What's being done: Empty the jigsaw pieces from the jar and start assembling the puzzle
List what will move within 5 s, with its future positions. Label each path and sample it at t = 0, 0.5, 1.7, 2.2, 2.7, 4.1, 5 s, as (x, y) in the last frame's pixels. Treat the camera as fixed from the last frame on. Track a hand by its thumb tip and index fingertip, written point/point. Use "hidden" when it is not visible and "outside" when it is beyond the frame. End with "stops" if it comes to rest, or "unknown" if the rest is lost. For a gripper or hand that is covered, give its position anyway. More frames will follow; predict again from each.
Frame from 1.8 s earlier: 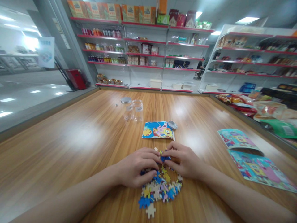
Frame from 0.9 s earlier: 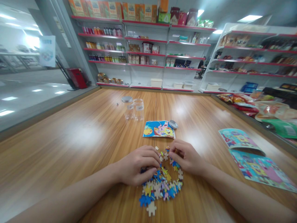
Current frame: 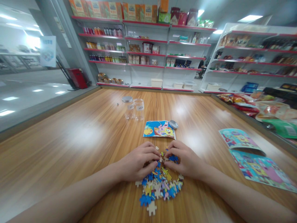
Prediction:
left hand: (157, 165)/(163, 164) (156, 163)/(162, 165) (155, 159)/(155, 164) (155, 162)/(157, 167) (150, 153)/(153, 153) (150, 147)/(151, 148) (150, 148)/(151, 148)
right hand: (166, 163)/(166, 159) (166, 165)/(167, 160) (165, 165)/(163, 163) (165, 165)/(162, 161) (167, 158)/(167, 162) (166, 164)/(159, 155) (165, 166)/(158, 154)

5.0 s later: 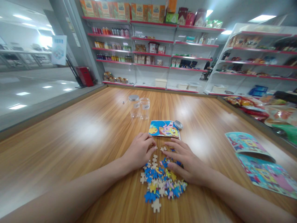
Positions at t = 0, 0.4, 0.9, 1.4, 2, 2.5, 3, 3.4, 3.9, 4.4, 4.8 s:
left hand: (155, 147)/(155, 147) (155, 149)/(155, 147) (155, 150)/(155, 151) (153, 155)/(156, 152) (157, 154)/(156, 152) (157, 155)/(157, 152) (156, 154)/(156, 152) (157, 154)/(156, 153) (157, 156)/(157, 154) stops
right hand: (170, 166)/(163, 153) (170, 166)/(163, 155) (170, 164)/(164, 156) (171, 163)/(164, 157) (171, 162)/(164, 156) (172, 161)/(164, 157) (172, 161)/(165, 156) (172, 161)/(165, 157) (172, 165)/(164, 161) (172, 168)/(166, 166) (171, 169)/(165, 166)

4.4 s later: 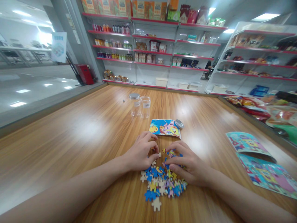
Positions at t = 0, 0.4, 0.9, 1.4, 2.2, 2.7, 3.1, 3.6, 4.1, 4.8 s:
left hand: (159, 155)/(158, 154) (158, 155)/(160, 154) (157, 157)/(158, 154) (159, 159)/(159, 156) (158, 158)/(157, 155) (160, 160)/(160, 159) (157, 166)/(162, 158) (159, 161)/(162, 157) (162, 164)/(162, 161) (155, 152)/(155, 154)
right hand: (172, 167)/(166, 165) (172, 168)/(166, 165) (170, 167)/(163, 156) (172, 167)/(166, 164) (172, 168)/(166, 165) (173, 175)/(165, 172) (172, 179)/(164, 173) (173, 162)/(168, 158) (172, 163)/(168, 161) (173, 172)/(166, 171)

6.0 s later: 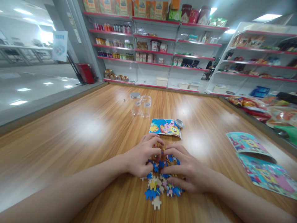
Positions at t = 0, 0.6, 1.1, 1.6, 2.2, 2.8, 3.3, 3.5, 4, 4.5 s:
left hand: (150, 165)/(158, 162) (154, 167)/(160, 164) (155, 167)/(160, 164) (157, 168)/(161, 163) (157, 167)/(162, 166) (157, 168)/(163, 166) (157, 167)/(162, 166) (157, 164)/(162, 164) (156, 163)/(164, 161) (157, 165)/(163, 165)
right hand: (171, 180)/(163, 174) (172, 172)/(164, 167) (171, 174)/(164, 168) (171, 171)/(166, 168) (171, 171)/(166, 168) (171, 169)/(166, 168) (173, 162)/(170, 163) (173, 160)/(170, 159) (172, 170)/(166, 170) (170, 168)/(172, 165)

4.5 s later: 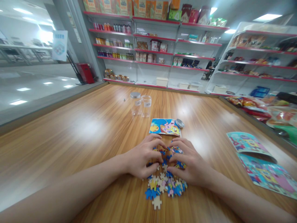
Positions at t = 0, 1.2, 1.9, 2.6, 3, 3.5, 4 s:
right hand: (170, 167)/(172, 165) (172, 164)/(170, 160) (173, 159)/(173, 162) (173, 167)/(167, 166) stops

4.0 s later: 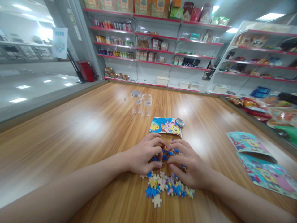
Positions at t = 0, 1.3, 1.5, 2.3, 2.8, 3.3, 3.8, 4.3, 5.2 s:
left hand: (161, 166)/(161, 162) (155, 159)/(163, 159) (154, 153)/(162, 157) (151, 147)/(159, 151) (146, 143)/(153, 143) (143, 158)/(143, 154) (144, 158)/(144, 153) (145, 159)/(145, 153) (146, 156)/(144, 154)
right hand: (174, 165)/(168, 165) (169, 170)/(167, 164) (169, 170)/(167, 165) (172, 163)/(168, 163) (172, 168)/(168, 167) (172, 167)/(168, 167) stops

